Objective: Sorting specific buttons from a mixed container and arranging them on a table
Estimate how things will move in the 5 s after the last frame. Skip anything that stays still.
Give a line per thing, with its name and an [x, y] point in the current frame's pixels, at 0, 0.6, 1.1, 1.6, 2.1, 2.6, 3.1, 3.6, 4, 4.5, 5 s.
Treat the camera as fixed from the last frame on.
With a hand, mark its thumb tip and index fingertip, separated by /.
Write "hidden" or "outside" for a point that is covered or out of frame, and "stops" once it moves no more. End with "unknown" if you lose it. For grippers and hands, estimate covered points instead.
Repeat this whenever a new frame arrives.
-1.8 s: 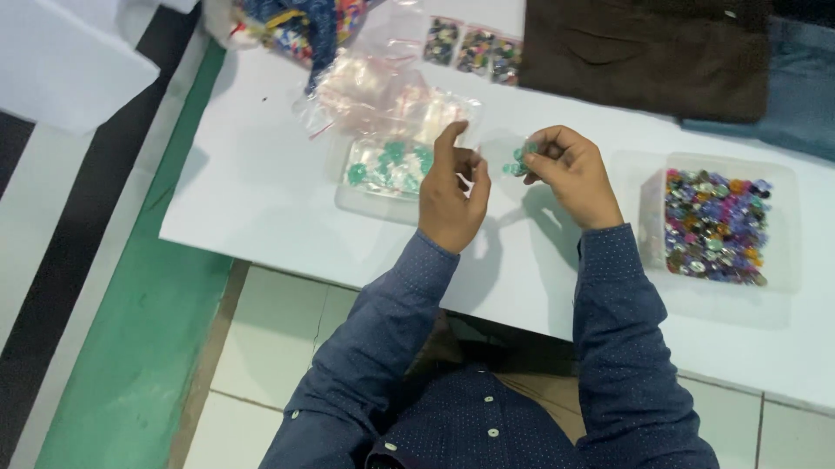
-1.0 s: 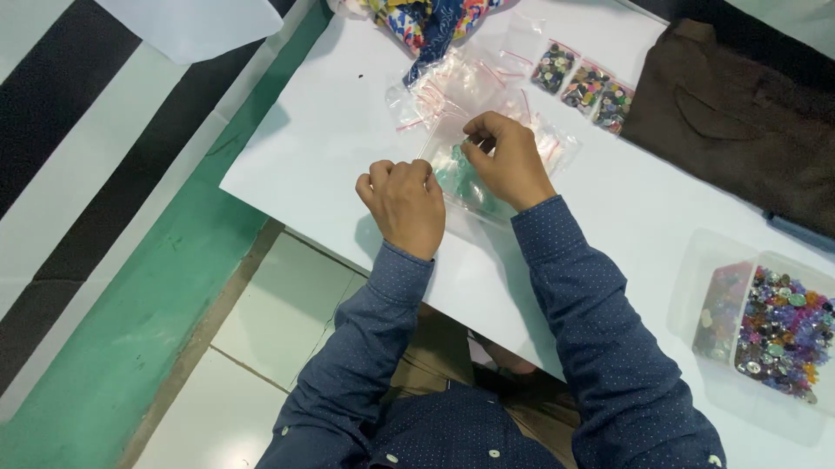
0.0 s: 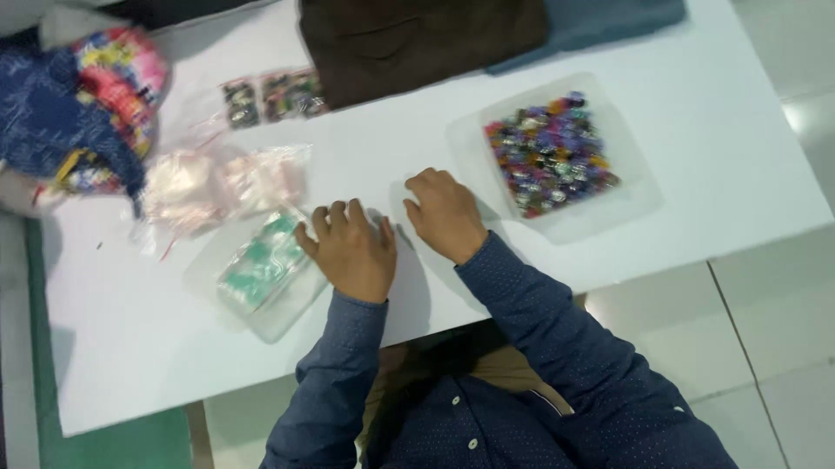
left hand: [381, 224]/[357, 208] [255, 284]/[212, 266] [331, 286]/[323, 266] [523, 197]/[532, 180] [535, 194]/[545, 176] [576, 150]/[574, 153] [523, 154]/[528, 147] [539, 168]/[543, 156] [531, 151]/[536, 139] [517, 147]/[526, 139] [533, 185]/[537, 176]
right hand: [408, 204]/[409, 188] [309, 242]/[311, 225] [360, 230]/[364, 213] [582, 178]/[583, 159] [575, 190]/[557, 165] [606, 187]/[591, 170] [567, 182]/[552, 171] [573, 188]/[564, 175] [553, 181]/[547, 173] [549, 180]/[540, 170] [590, 174]/[571, 129]

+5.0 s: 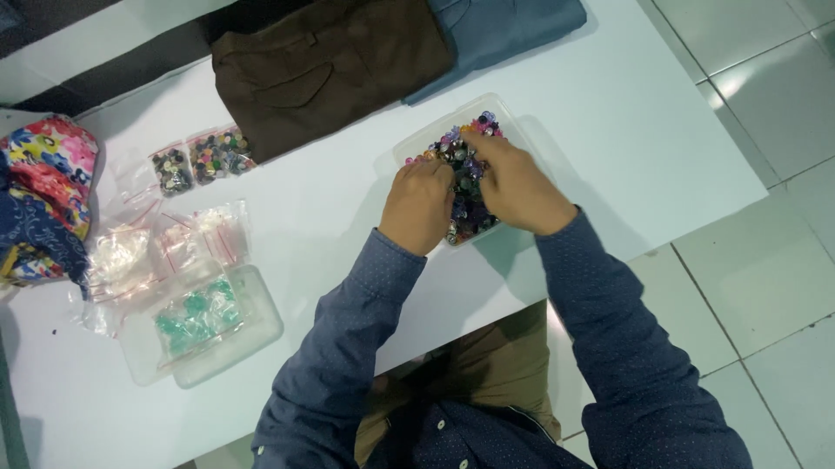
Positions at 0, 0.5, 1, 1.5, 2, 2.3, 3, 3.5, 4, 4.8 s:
left hand: [448, 193]/[449, 183] [458, 192]/[461, 183] [441, 178]/[443, 170] [453, 194]/[457, 186] [447, 178]/[447, 170] [447, 192]/[449, 184] [430, 186]/[428, 176] [425, 190]/[424, 185] [468, 202]/[468, 191] [446, 177]/[441, 173]
right hand: [491, 174]/[462, 134] [491, 173]/[474, 170] [493, 178]/[479, 167] [499, 155]/[483, 142] [489, 191]/[469, 192] [504, 174]/[477, 168] [472, 200]/[458, 184] [481, 188]/[473, 175] [493, 166]/[485, 146] [478, 169]/[469, 166]

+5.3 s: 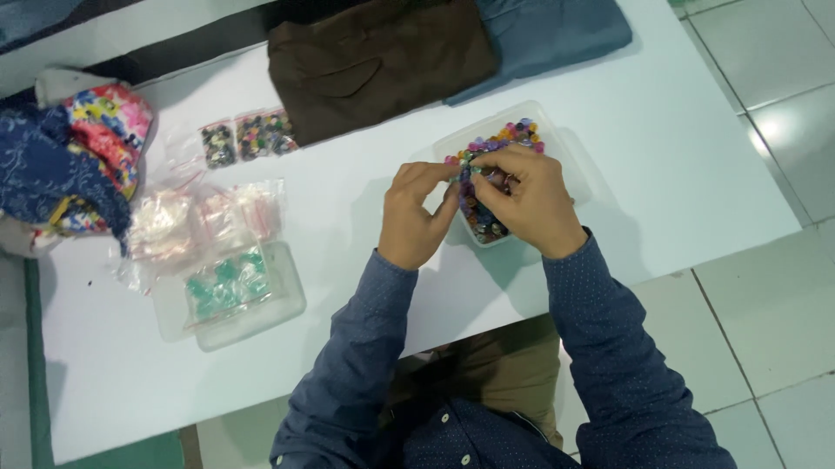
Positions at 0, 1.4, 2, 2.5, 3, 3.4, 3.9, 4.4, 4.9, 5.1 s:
translucent green button: [458, 176] [344, 200] [353, 201] stops
translucent green button: [470, 171] [359, 195] [366, 197] stops
left hand: [457, 186]/[463, 171] [348, 206]/[341, 196] [465, 170]/[466, 167] [490, 163]/[493, 168] [495, 195]/[493, 178] [499, 184]/[494, 159] [466, 195]/[474, 188] [449, 191]/[462, 188] [468, 183]/[475, 181] [473, 182]/[479, 185]
right hand: [469, 175]/[472, 166] [361, 202]/[354, 188] [515, 170]/[512, 156] [530, 186]/[520, 175] [540, 177]/[527, 178] [561, 191]/[541, 194] [543, 186]/[516, 185] [530, 184]/[497, 170] [525, 188]/[511, 181] [517, 198]/[508, 200]

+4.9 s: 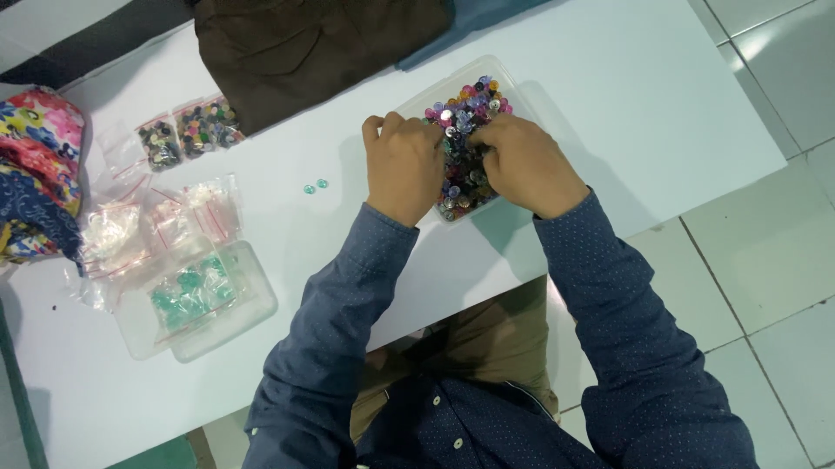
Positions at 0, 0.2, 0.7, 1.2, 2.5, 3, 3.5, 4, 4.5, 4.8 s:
translucent green button: hidden hidden hidden hidden hidden hidden hidden [461, 147] [331, 194] [331, 191]
left hand: [429, 151]/[436, 148] [435, 148]/[442, 151] [422, 157]/[428, 150] [440, 132]/[444, 120] [463, 181]/[455, 176] [452, 191]/[449, 183] [462, 166]/[463, 158] [437, 172]/[449, 150] [316, 211]/[309, 200] [316, 210]/[310, 203]
right hand: [489, 150]/[474, 143] [483, 161]/[475, 165] [471, 165]/[470, 162] [482, 155]/[471, 145] [483, 151]/[470, 140] [473, 132]/[456, 128] [501, 145]/[492, 145] [460, 142]/[457, 130] [322, 203]/[316, 193] [323, 203]/[323, 192]

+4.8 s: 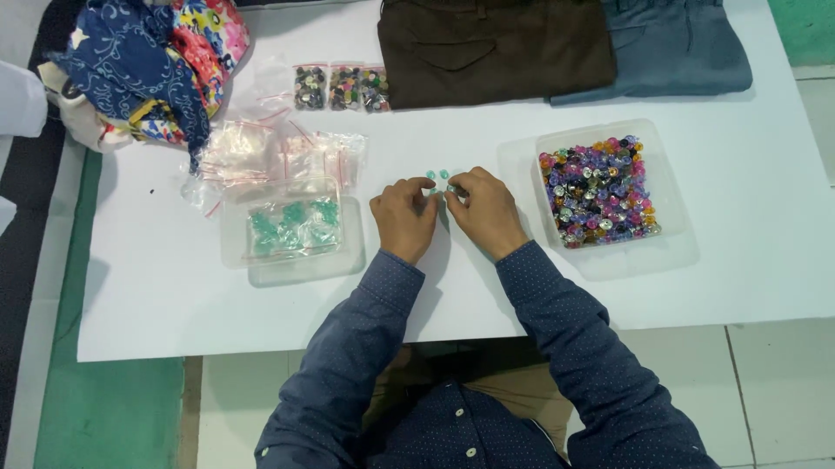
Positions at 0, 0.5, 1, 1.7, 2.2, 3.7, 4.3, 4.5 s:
left hand: [434, 199]/[432, 190] [434, 196]/[431, 187] [437, 195]/[434, 185] [550, 192]/[552, 190] [566, 185]/[575, 176] [537, 203]/[554, 168] [595, 200]/[636, 185] [573, 199]/[588, 195]
right hand: [448, 194]/[451, 185] [448, 193]/[449, 183] [463, 204]/[461, 187] [571, 238]/[573, 254] [599, 205]/[583, 192] [567, 220]/[552, 192] [600, 232]/[599, 226] [607, 232]/[605, 240]

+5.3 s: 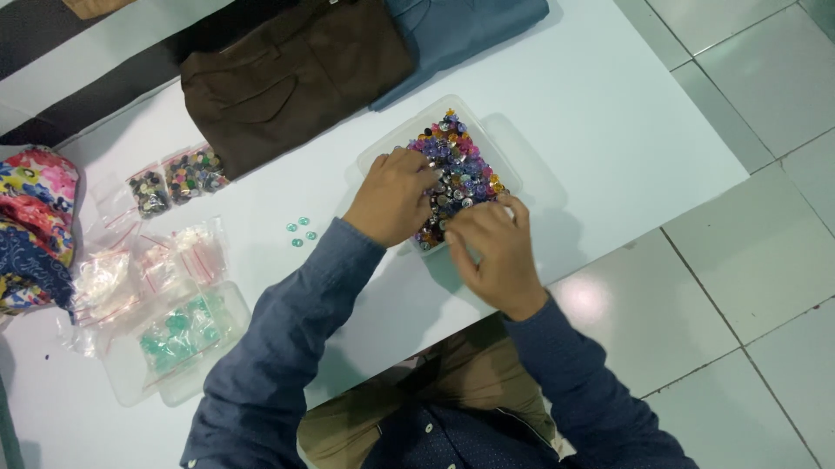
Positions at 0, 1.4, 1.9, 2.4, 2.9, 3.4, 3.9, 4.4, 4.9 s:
left hand: [423, 201]/[428, 189] [389, 201]/[389, 185] [396, 206]/[395, 177] [384, 197]/[385, 181] [402, 146]/[416, 138] [414, 149]/[421, 142] [383, 193]/[376, 182] [416, 166]/[383, 117] [413, 203]/[419, 198]
right hand: [448, 233]/[447, 232] [437, 178]/[418, 158] [445, 175]/[421, 148] [450, 184]/[438, 152] [445, 194]/[445, 188] [452, 194]/[454, 204] [426, 188]/[413, 173] [455, 213]/[443, 212] [457, 188]/[449, 188]

